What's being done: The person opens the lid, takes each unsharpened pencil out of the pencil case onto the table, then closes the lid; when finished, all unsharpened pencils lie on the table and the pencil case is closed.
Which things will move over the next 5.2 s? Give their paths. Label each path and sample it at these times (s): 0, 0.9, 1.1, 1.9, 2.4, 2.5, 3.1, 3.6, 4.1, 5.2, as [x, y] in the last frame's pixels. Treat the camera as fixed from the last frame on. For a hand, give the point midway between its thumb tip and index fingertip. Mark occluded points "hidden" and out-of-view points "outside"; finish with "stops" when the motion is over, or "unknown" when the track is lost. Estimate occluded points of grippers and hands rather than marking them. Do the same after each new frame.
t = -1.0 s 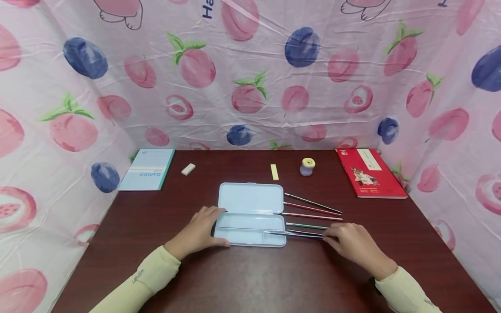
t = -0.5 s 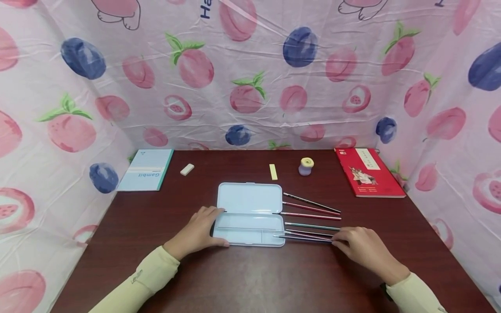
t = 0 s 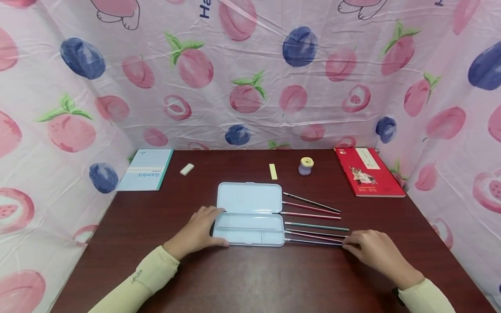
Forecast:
dark blue pencil: [249, 229] [249, 229] [249, 229] [249, 229] [249, 229] [249, 229] [248, 226] [253, 225] [252, 223] [290, 217]
right hand: [348, 250] [350, 251] [343, 246] [287, 225] [279, 227] [279, 227] [279, 226] [280, 225] [280, 222] [324, 223]

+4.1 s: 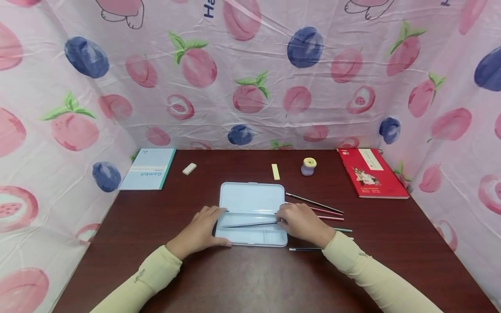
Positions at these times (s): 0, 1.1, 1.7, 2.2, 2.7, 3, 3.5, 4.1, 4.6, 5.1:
light blue pencil case: [252, 215] [252, 215] [252, 215] [252, 215] [252, 215] [252, 215] [252, 215] [252, 215] [251, 215] [251, 227]
dark blue pencil: [255, 224] [295, 220] [318, 210] [318, 197] [315, 194] [314, 195] [313, 200] stops
right hand: [283, 223] [327, 225] [349, 216] [346, 206] [341, 200] [339, 200] [331, 197] [290, 180] [279, 187] [281, 217]

